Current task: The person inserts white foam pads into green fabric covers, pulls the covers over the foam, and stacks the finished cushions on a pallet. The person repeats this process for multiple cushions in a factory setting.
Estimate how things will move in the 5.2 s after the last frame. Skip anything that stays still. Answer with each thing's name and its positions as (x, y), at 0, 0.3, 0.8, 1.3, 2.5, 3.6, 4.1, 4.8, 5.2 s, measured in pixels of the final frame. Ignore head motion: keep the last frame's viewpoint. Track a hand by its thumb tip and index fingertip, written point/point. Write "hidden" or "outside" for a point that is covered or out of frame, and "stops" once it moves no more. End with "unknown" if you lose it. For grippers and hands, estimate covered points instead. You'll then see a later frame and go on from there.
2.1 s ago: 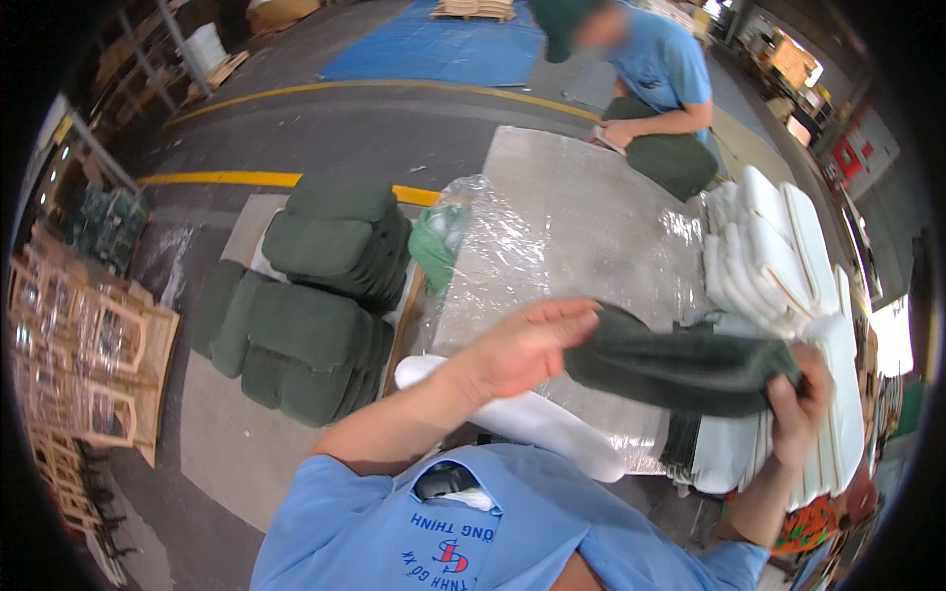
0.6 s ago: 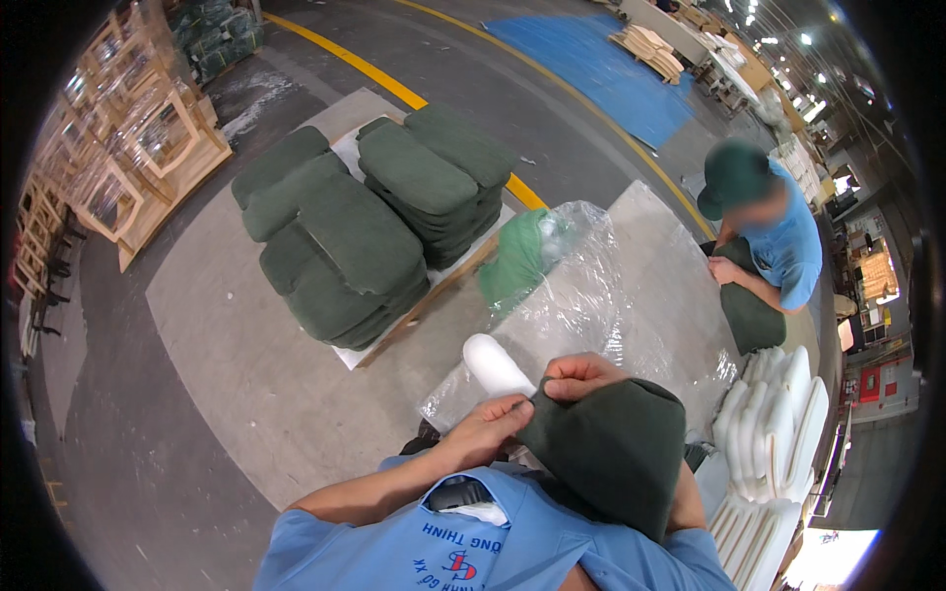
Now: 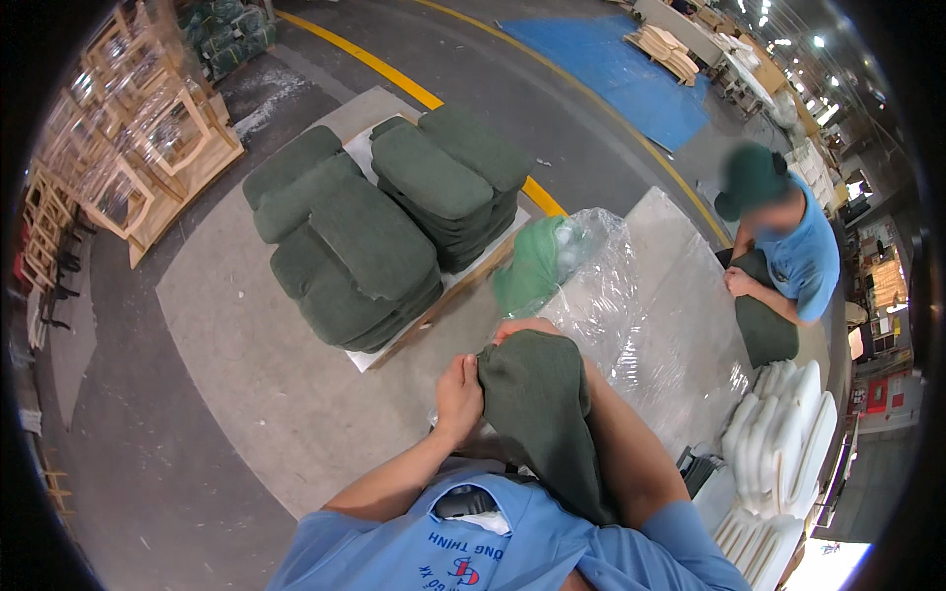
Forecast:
green fabric cushion cover: (544, 411) (543, 408) (552, 424) (572, 414) (517, 404) (509, 506) (505, 487) (505, 474) (513, 469)
left hand: (471, 355)/(475, 364) (479, 352)/(475, 342) (482, 377)/(498, 352) (493, 364)/(500, 357) (535, 260)/(548, 255) (519, 509)/(534, 525) (523, 510)/(515, 527) (524, 503)/(526, 514) (501, 516)/(509, 512)
right hand: (501, 351)/(496, 348) (517, 337)/(507, 330) (671, 492)/(669, 464) (573, 520)/(625, 499) (499, 509)/(545, 514) (489, 526)/(510, 496) (480, 526)/(489, 519) (480, 506)/(486, 520) (493, 503)/(495, 510)

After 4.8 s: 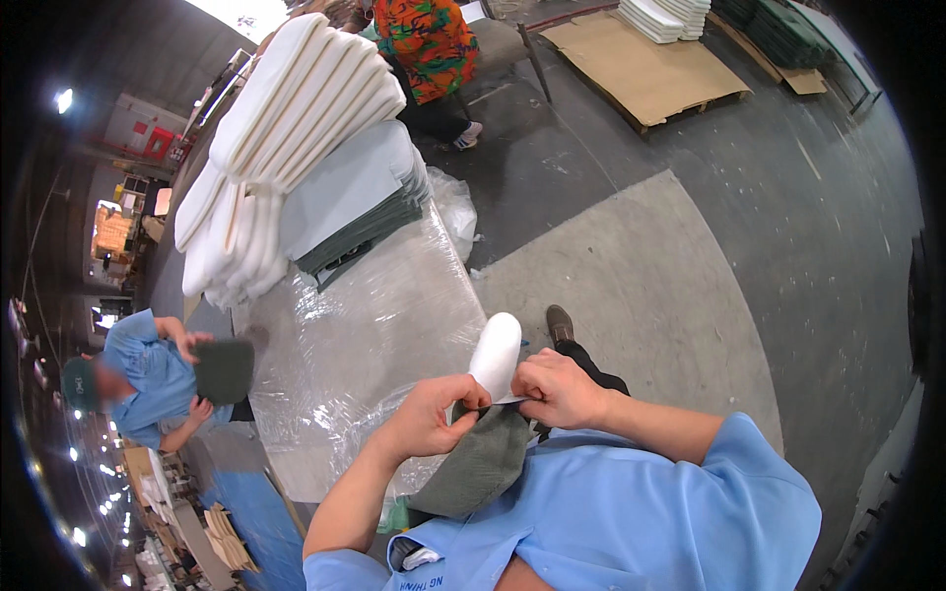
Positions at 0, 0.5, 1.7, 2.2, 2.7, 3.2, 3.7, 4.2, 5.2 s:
green fabric cushion cover: (479, 464) (471, 461) (465, 450) (465, 448) (460, 421) (463, 387) (473, 394) (490, 412) (552, 411)
white foam pad: (494, 359) (494, 359) (494, 359) (494, 359) (499, 329) (506, 319) hidden hidden hidden
left hand: (473, 417)/(472, 410) (502, 405)/(495, 398) (510, 382)/(497, 383) (511, 385)/(497, 374) (506, 356)/(497, 344) (507, 314)/(498, 331) (516, 325)/(511, 340) (521, 328)/(510, 345) (551, 320)/(549, 330)
right hand: (524, 408)/(523, 393) (509, 408)/(511, 393) (522, 374)/(513, 387) (517, 385)/(521, 382) (510, 363)/(515, 362) (516, 319)/(514, 334) (522, 328)/(519, 346) (528, 329)/(516, 344) (549, 344)/(538, 357)

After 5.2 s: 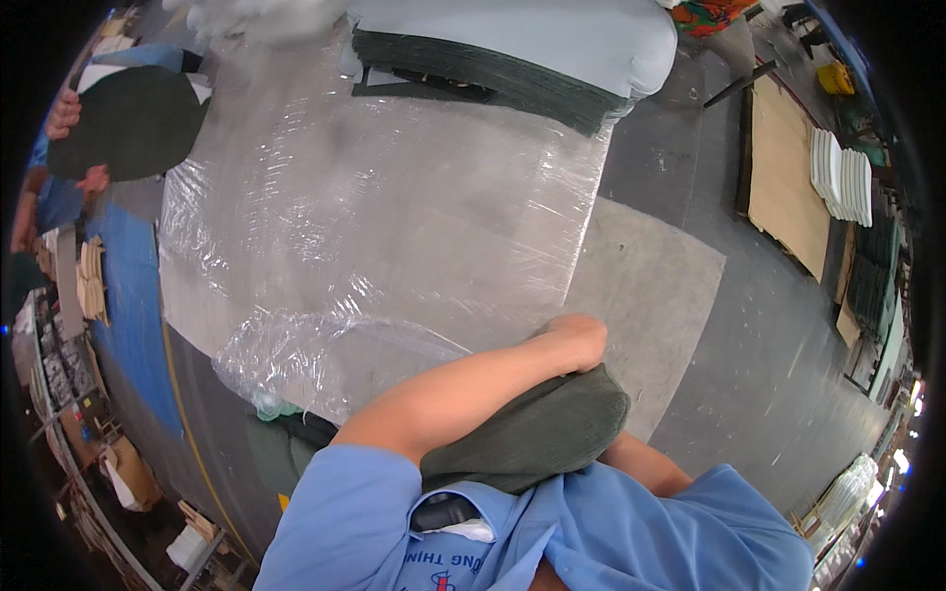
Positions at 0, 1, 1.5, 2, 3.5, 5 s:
green fabric cushion cover: (532, 433) (483, 427) (472, 418) (416, 420) (485, 404) (494, 440)
white foam pad: hidden (568, 344) (572, 347) (358, 439) (538, 314) (533, 345)
left hand: (596, 351)/(582, 350) (479, 367)/(460, 364) (411, 411)/(401, 406) (311, 397)/(322, 394) (507, 342)/(500, 342) (548, 362)/(527, 371)
right hand: (576, 370)/(553, 368) (564, 366)/(541, 356) (623, 332)/(614, 322) (499, 427)/(467, 382) (586, 332)/(578, 327) (555, 365)/(551, 345)

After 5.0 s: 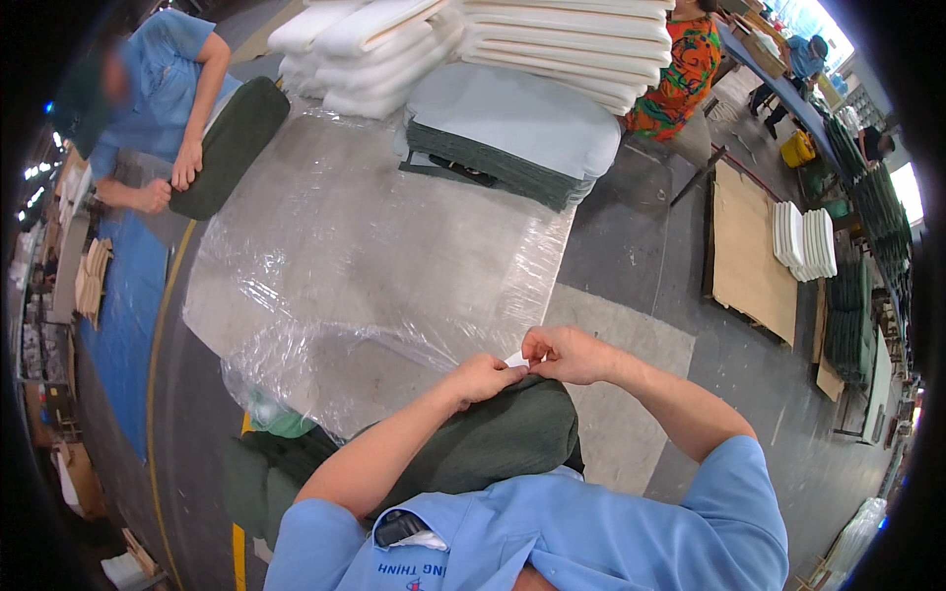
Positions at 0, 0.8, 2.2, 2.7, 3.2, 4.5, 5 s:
green fabric cushion cover: (480, 443) (483, 454) (469, 430) (487, 430) (495, 437) (505, 427) (511, 426)
white foam pad: (516, 361) (433, 414) (519, 357) (520, 351) (525, 362) (528, 349) (468, 379)
left hand: (528, 372)/(510, 387) (521, 386)/(516, 381) (486, 385)/(483, 390) (498, 371)/(484, 376) (495, 386)/(493, 380) (535, 377)/(530, 376) (530, 379)/(534, 363)
right hand: (534, 370)/(530, 356) (529, 378)/(518, 379) (550, 355)/(533, 359) (557, 366)/(521, 362) (560, 369)/(529, 372) (550, 371)/(551, 363) (563, 354)/(549, 354)

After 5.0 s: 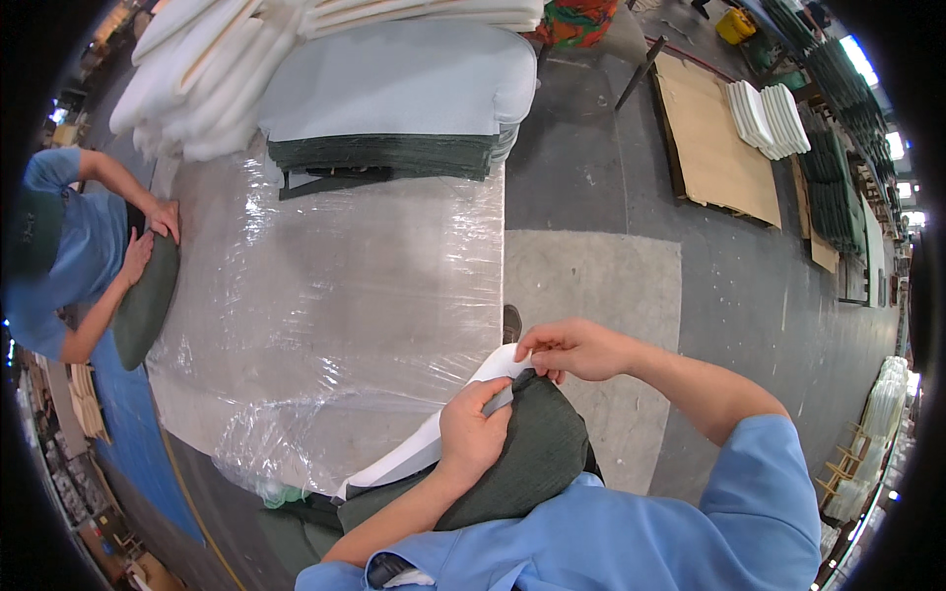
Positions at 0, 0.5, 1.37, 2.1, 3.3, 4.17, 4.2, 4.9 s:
green fabric cushion cover: (500, 465) (498, 463) (459, 462) (465, 455) (478, 462) (478, 461) (477, 461) (468, 467)
white foam pad: (436, 428) (423, 443) (495, 362) (497, 362) (501, 374) (504, 374) (504, 374) hidden
left hand: (506, 403)/(506, 381) (501, 398)/(497, 382) (477, 360)/(479, 369) (501, 364)/(490, 370) (488, 395)/(498, 383) (491, 399)/(500, 387) (491, 399)/(501, 387) (490, 398)/(485, 390)
right hand: (536, 366)/(520, 369) (514, 378)/(512, 382) (516, 370)/(487, 381) (498, 368)/(485, 371) (517, 374)/(508, 371) (521, 378)/(511, 374) (521, 379)/(511, 375) (522, 381)/(528, 382)

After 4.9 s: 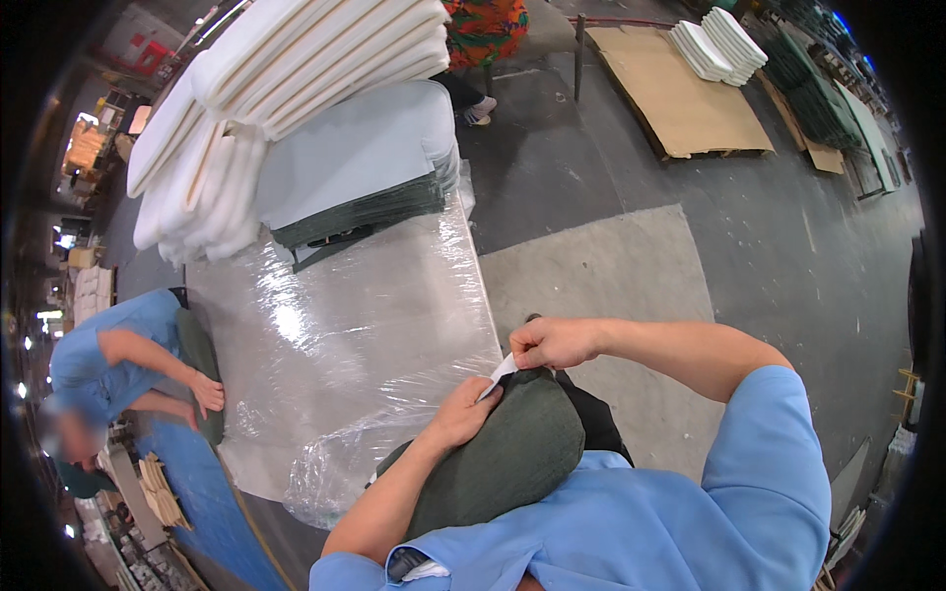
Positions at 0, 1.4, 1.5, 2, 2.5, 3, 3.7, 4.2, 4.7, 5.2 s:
green fabric cushion cover: (491, 458) (519, 463) (520, 462) (517, 460) (522, 460) (513, 467) (509, 460) (508, 445) (502, 438) (480, 458)
left hand: (500, 393)/(498, 389) (544, 380)/(537, 374) (545, 380)/(537, 375) (544, 377)/(531, 379) (545, 378)/(532, 382) (540, 383)/(527, 386) (530, 376)/(537, 348) (493, 373)/(507, 354) (463, 433)/(471, 417) (371, 430)/(364, 416)
right hand: (518, 369)/(524, 369) (549, 366)/(555, 373) (549, 367)/(555, 374) (551, 373)/(554, 377) (550, 379)/(557, 382) (538, 397)/(534, 398) (547, 387)/(563, 394) (532, 357)/(512, 385) (565, 357)/(533, 366) (534, 355)/(527, 362)

